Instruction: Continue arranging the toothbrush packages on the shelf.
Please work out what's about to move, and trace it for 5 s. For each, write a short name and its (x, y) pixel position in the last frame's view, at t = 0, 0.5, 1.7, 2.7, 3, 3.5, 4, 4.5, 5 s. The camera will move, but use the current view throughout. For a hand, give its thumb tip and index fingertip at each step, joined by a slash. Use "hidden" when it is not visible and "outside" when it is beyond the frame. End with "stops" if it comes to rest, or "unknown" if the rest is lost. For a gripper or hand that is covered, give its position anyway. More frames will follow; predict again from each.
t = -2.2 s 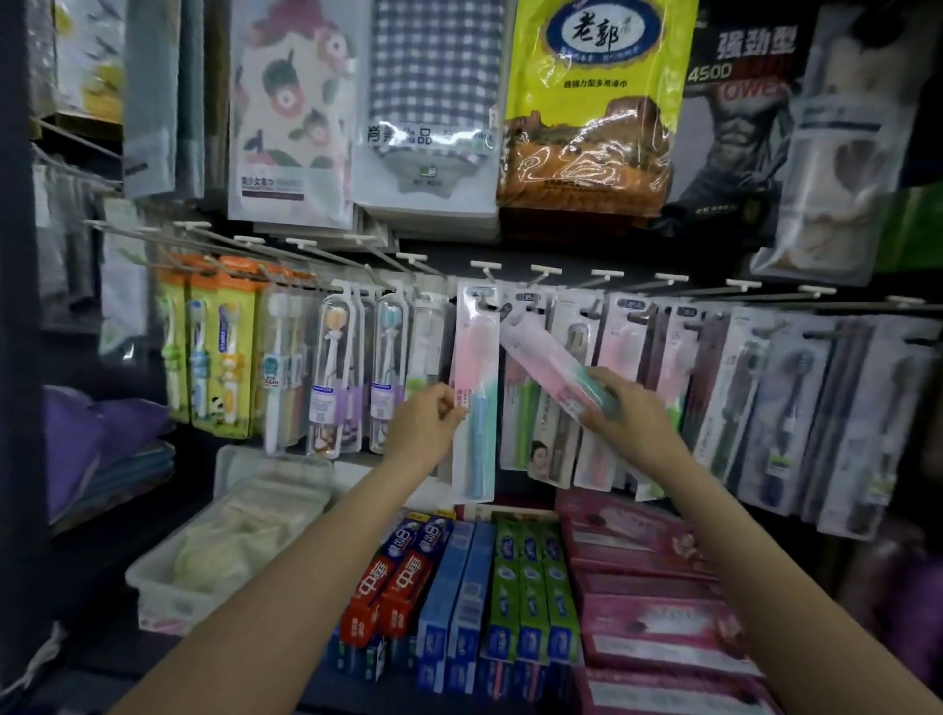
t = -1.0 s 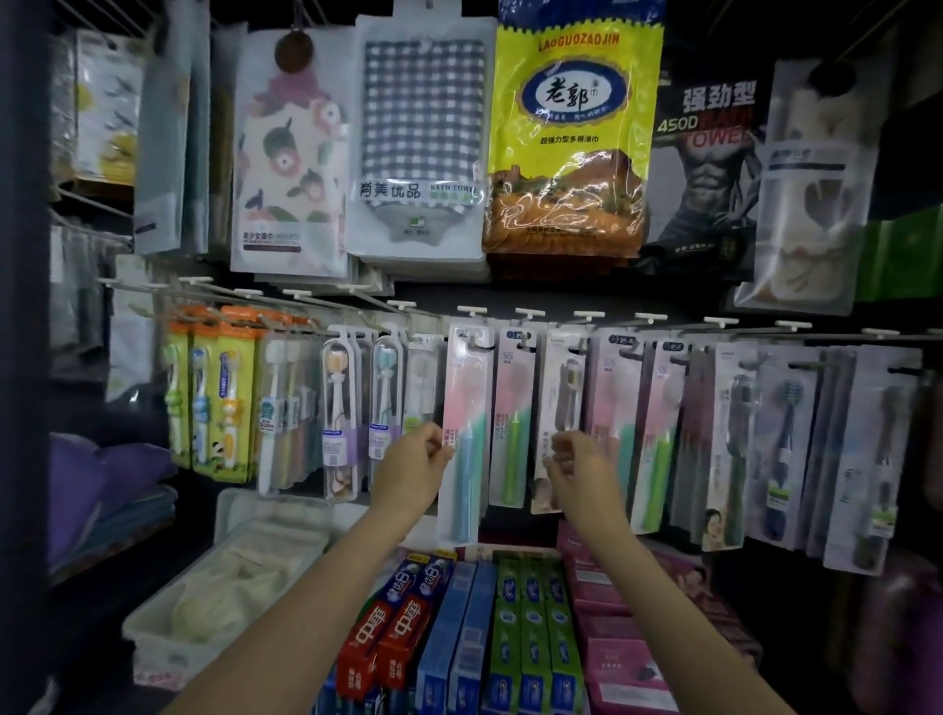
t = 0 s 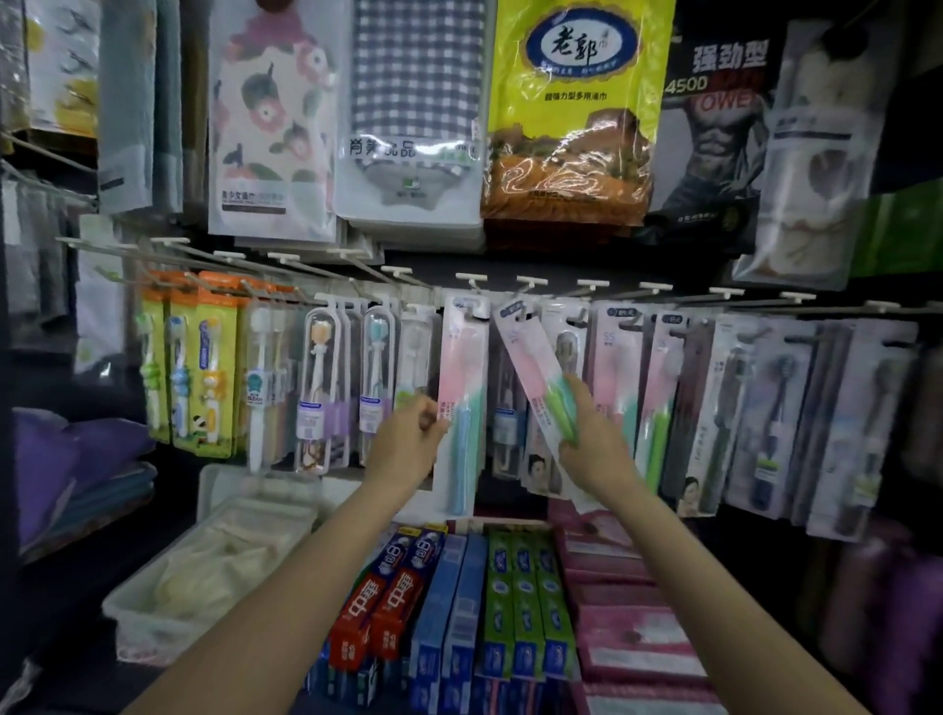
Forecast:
pink pack with green toothbrush: (545, 391) (585, 411) (665, 397) (662, 415) stops
clear case with black toothbrush: (507, 405) (507, 405) (507, 405) (508, 410) (543, 411) (558, 423) (366, 437) (377, 391) (367, 382)
left hand: (446, 416)/(440, 424) (452, 415)/(446, 424) (445, 415)/(441, 424) (439, 411)/(435, 421) (446, 415)/(443, 425) (418, 469)/(430, 472) (253, 468)/(259, 460) (240, 471)/(247, 456) (259, 470)/(267, 454)
right hand: (569, 445)/(565, 363) (605, 422)/(562, 387) (631, 424)/(634, 407) (495, 432)/(513, 410) (537, 440)/(555, 413) (544, 462)/(556, 422) (355, 465)/(375, 379) (358, 413)/(395, 339) (370, 415)/(395, 353)

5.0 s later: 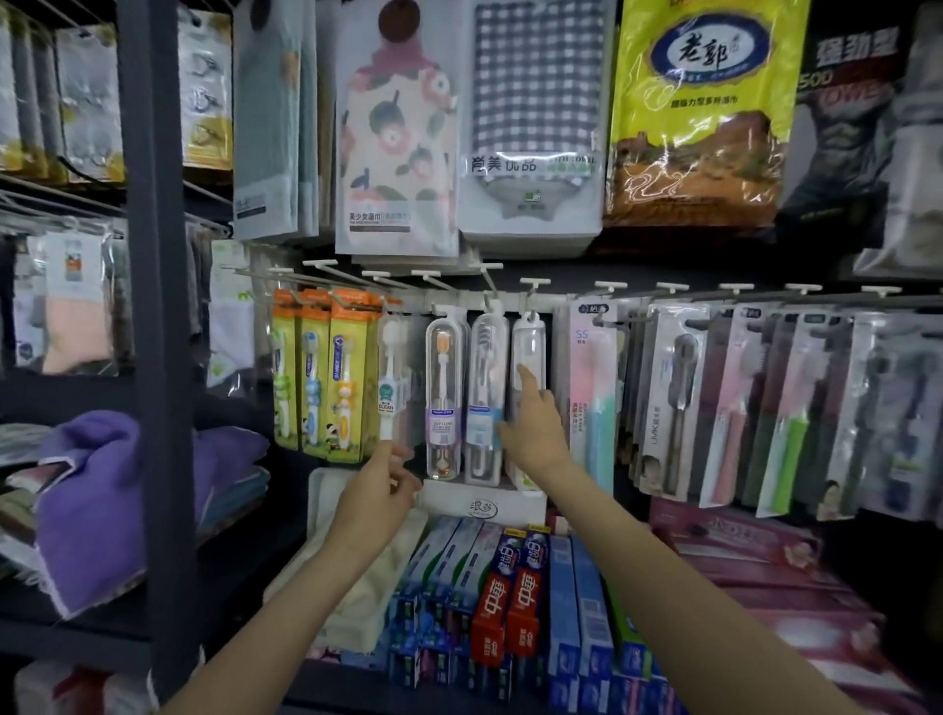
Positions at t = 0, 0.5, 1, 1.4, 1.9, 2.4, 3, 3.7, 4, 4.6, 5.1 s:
pink pack with blue toothbrush: (592, 395) (590, 400) (576, 394) (585, 393) (584, 406) (588, 403) (588, 403) (588, 403) (588, 403) (607, 404) (582, 376)
clear case with cream toothbrush: (619, 393) (619, 393) (615, 388) (652, 412) (629, 398) (455, 393) (403, 387) (391, 395) stops
left hand: (406, 474)/(415, 459) (586, 440)/(554, 416) (563, 432)/(540, 413) (573, 435)/(551, 415) (560, 447)/(528, 418) (362, 462)/(355, 439) (311, 475)/(307, 456) (301, 486)/(299, 465) (340, 474)/(337, 455) (596, 422)/(574, 401) (543, 409)/(525, 379)
right hand: (500, 421)/(518, 360) (644, 447)/(645, 423) (610, 418)/(615, 403) (634, 435)/(638, 419) (621, 426)/(619, 395) (452, 419)/(458, 356) (398, 416)/(408, 348) (396, 428)/(404, 357) (457, 422)/(459, 373) (608, 436)/(623, 403) (590, 451)/(595, 424)

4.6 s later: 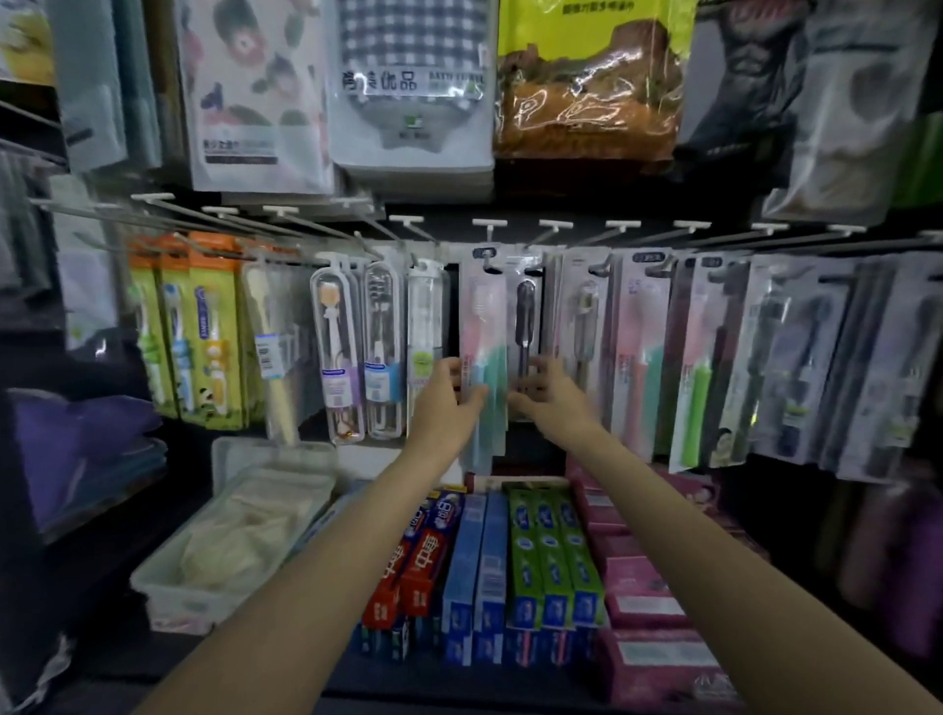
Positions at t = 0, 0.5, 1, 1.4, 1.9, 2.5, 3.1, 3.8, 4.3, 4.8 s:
pink pack with blue toothbrush: (483, 357) (454, 326) (449, 338) (461, 346) (494, 362) (500, 364) (459, 331) (449, 323) (444, 318) (450, 313)
pink pack with green toothbrush: (492, 370) (492, 370) (524, 351) (581, 349) (667, 375) (727, 375) (702, 363) stops
white pack with grey toothbrush: hidden hidden (503, 370) (503, 370) (503, 370) (503, 370) (503, 370) (534, 341) (545, 376) (560, 343)
left hand: (487, 378)/(469, 357) (431, 366)/(414, 334) (438, 371)/(420, 345) (455, 380)/(435, 361) (496, 383)/(467, 367) (489, 384)/(460, 371) (429, 370)/(409, 347) (431, 370)/(412, 343) (419, 365)/(404, 335) (414, 360)/(398, 326)
right hand: (505, 393)/(526, 358) (485, 409)/(497, 381) (528, 379)/(538, 340) (587, 343)/(557, 310) (670, 408)/(684, 379) (728, 385)/(746, 363) (493, 402)/(515, 375) (544, 373)/(545, 326) (573, 408)/(562, 367) (580, 382)/(577, 339)

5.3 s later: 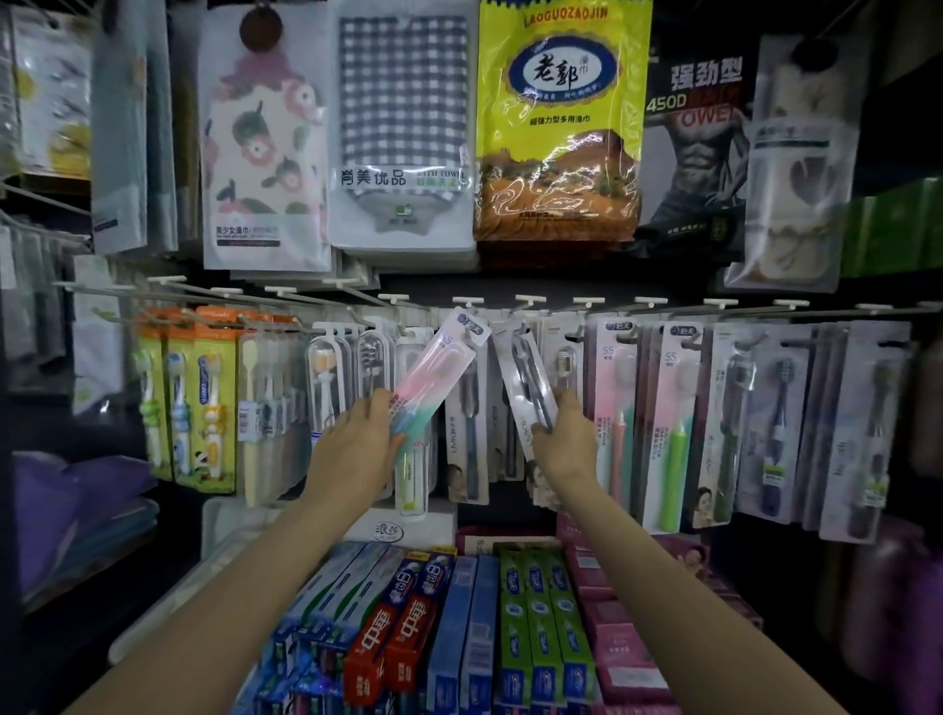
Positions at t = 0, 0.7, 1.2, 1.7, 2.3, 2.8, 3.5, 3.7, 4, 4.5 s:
white pack with grey toothbrush: (532, 398) (490, 396) (482, 397) (486, 407) (487, 410) (487, 410) (487, 410) (487, 410) (487, 410) hidden
white pack with grey toothbrush: (469, 413) (469, 413) (469, 413) (469, 413) (452, 415) (515, 441) (523, 407) (521, 402) (543, 399) (509, 395)
right hand: (540, 425)/(552, 388) (480, 457)/(503, 443) (472, 457)/(489, 443) (491, 467)/(510, 425) (468, 457)/(486, 431) (562, 436)/(532, 406) (558, 442)/(557, 392) (557, 439)/(559, 389) (580, 443)/(581, 389) (520, 475)/(513, 426)

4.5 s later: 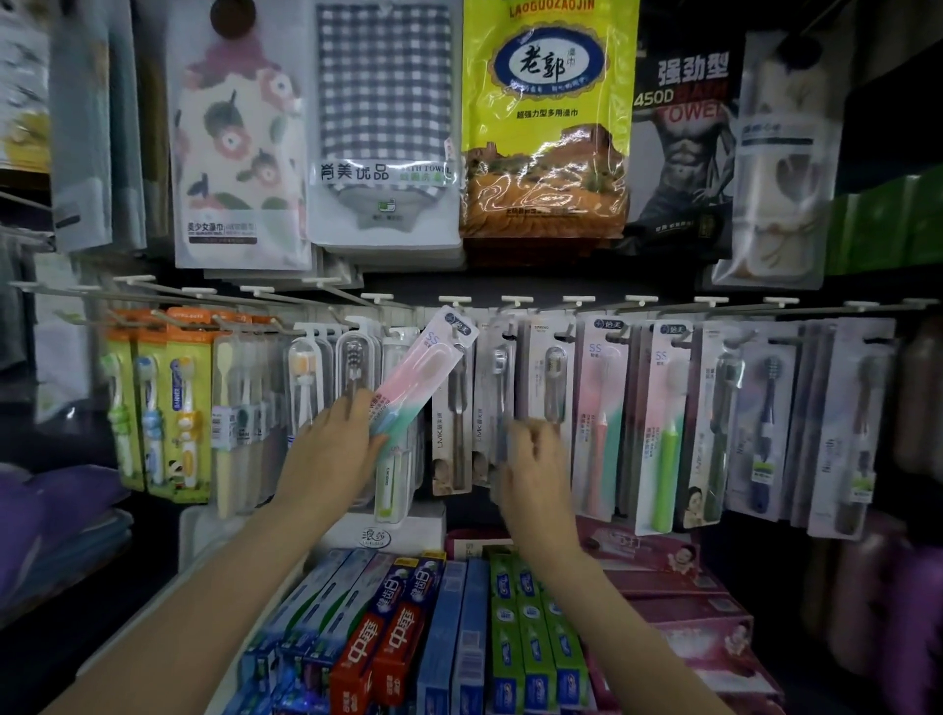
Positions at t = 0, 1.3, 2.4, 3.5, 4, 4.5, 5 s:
pink pack with blue toothbrush: (417, 380) (410, 386) (426, 398) (448, 419) (482, 404) stops
white pack with grey toothbrush: (500, 398) (504, 420) stops
white pack with brown toothbrush: (454, 410) (498, 411) (601, 452) (593, 439) (549, 440) (539, 437) (532, 438)
white pack with brown toothbrush: (551, 398) (551, 398) (551, 398) (551, 398) (551, 398) (559, 407) (552, 421)
left hand: (386, 427)/(373, 394) (382, 426)/(368, 391) (403, 442)/(384, 413) (434, 450)/(395, 405) (489, 474)/(491, 464) (476, 474)/(479, 464) (461, 468)/(461, 459)
right hand: (511, 478)/(502, 428) (543, 436)/(533, 393) (615, 499)/(622, 458) (542, 490)/(566, 448) (534, 490)/(538, 456) (540, 447)/(573, 424) (491, 474)/(506, 461)

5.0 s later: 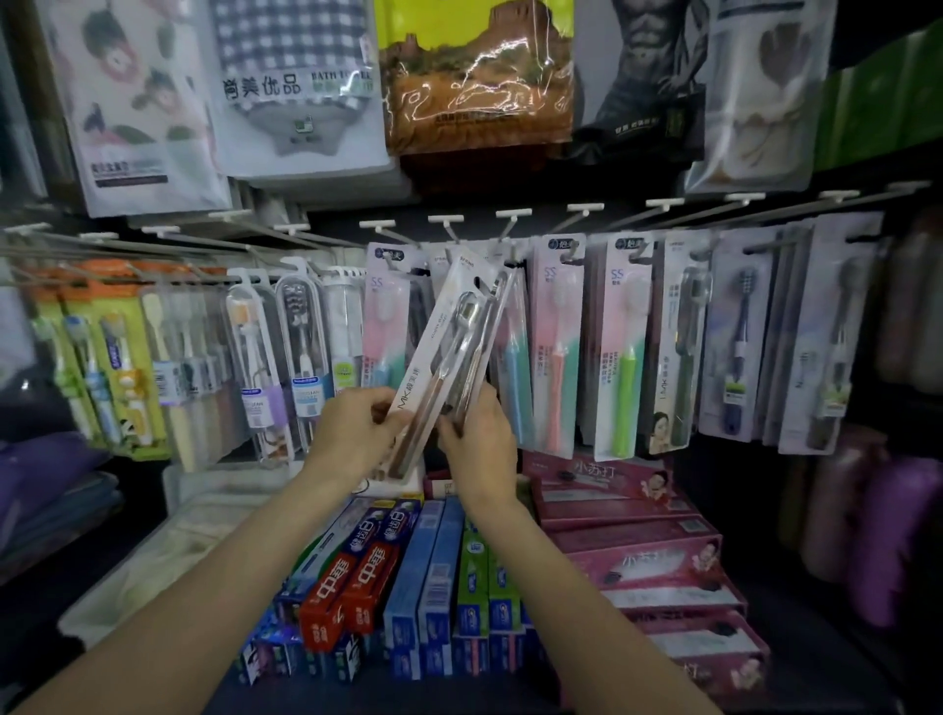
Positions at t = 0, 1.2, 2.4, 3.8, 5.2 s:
pink pack with blue toothbrush: (387, 332) (387, 332) (387, 332) (387, 332) (319, 313)
white pack with brown toothbrush: (441, 366) (450, 363) (437, 350) (506, 372) (523, 353)
pink pack with blue toothbrush: (514, 361) (514, 361) (475, 360) hidden hidden
left hand: (409, 408)/(411, 400) (429, 406)/(438, 393) (397, 389)/(403, 368) (489, 430)/(482, 431) (314, 337)/(319, 328)
right hand: (443, 413)/(459, 399) (463, 433)/(466, 401) (454, 441)/(466, 401) (501, 380)/(510, 359) (409, 389)/(443, 366)

